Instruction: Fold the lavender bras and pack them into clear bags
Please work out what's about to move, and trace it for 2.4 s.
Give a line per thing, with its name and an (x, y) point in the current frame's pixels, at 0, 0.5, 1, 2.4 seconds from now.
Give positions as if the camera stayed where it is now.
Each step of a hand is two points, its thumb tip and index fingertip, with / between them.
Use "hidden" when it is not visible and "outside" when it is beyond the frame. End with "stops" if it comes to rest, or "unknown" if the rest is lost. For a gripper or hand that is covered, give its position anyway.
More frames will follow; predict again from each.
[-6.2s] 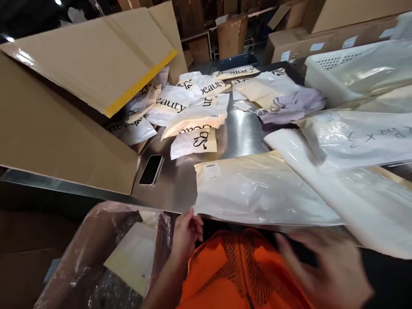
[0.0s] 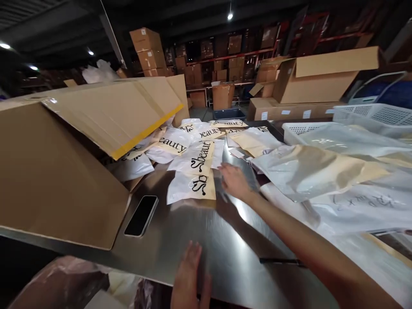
white and cream Sbeauty bag: (196, 157) (185, 146) (216, 205) (215, 228)
left hand: (201, 272)/(199, 247) (183, 253)/(175, 234) (167, 252)/(177, 234) (156, 283)/(158, 305)
right hand: (225, 179)/(220, 167) (215, 126)/(209, 127) (252, 182)/(254, 173) outside

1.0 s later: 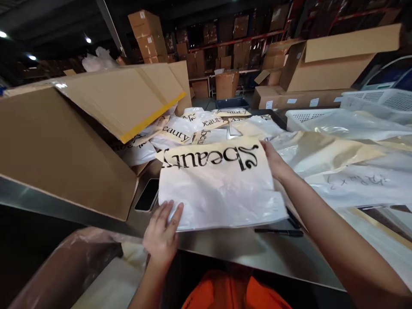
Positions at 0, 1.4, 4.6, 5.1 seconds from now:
white and cream Sbeauty bag: (218, 183) (216, 205) (202, 196) (146, 260)
lavender bra: hidden hidden (243, 191) (213, 202)
left hand: (173, 220)/(182, 206) (165, 245)/(167, 262) (176, 175)/(173, 182) unknown
right hand: (251, 162)/(254, 154) (215, 264)/(216, 279) (225, 199)/(218, 201) (221, 203)/(217, 203)

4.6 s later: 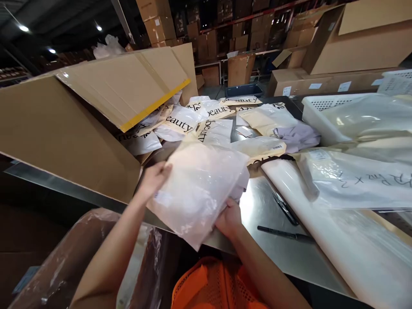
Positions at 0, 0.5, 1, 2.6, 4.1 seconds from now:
white and cream Sbeauty bag: (196, 187) (139, 238) outside (74, 286) (74, 286)
lavender bra: (238, 185) (208, 193) (208, 199) (204, 199) (205, 204)
right hand: (220, 191)/(213, 193) (217, 194)/(212, 195) (212, 242)/(207, 234) (200, 208)/(219, 188) (167, 251)/(150, 253)

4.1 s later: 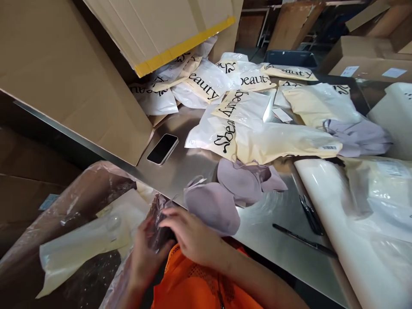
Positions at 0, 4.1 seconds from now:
lavender bra: (230, 193) (277, 206)
left hand: (160, 232)/(148, 225) (225, 166)/(222, 150)
right hand: (181, 232)/(163, 230) (350, 233)/(367, 212)

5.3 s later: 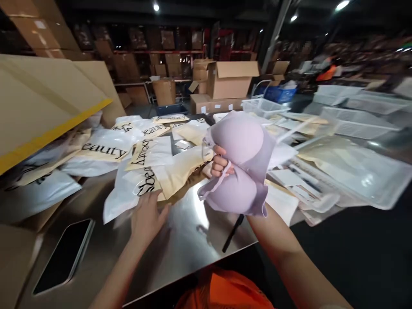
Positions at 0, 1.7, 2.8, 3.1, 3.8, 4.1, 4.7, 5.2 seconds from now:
white and cream Sbeauty bag: (136, 189) (136, 189) (136, 189) (136, 189) (136, 189) (135, 188) (62, 234) (131, 241)
lavender bra: (238, 165) (234, 196) (219, 143) (217, 135) stops
left hand: (168, 202)/(162, 190) (205, 205)/(204, 205) (186, 217)/(189, 223) (187, 217)/(189, 222) (182, 212)/(182, 218) (146, 193)/(150, 199) (62, 289)/(56, 293) outside
right hand: (222, 148)/(209, 153) (247, 176)/(231, 179) unknown

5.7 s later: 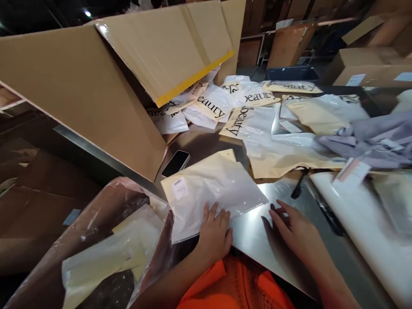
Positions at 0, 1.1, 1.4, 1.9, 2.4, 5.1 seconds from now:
white and cream Sbeauty bag: (211, 192) (255, 204) (264, 208) (271, 213) (272, 214) hidden
lavender bra: hidden hidden hidden hidden (270, 218) (287, 217)
left hand: (230, 228)/(233, 212) (178, 214)/(171, 227) (240, 240)/(238, 235) (282, 226)/(270, 232) (273, 188)/(259, 196) unknown
right hand: (276, 212)/(277, 205) (340, 233)/(340, 236) (307, 233)/(329, 227) (342, 255)/(387, 261) (292, 248)/(290, 253) (287, 193)/(283, 192)

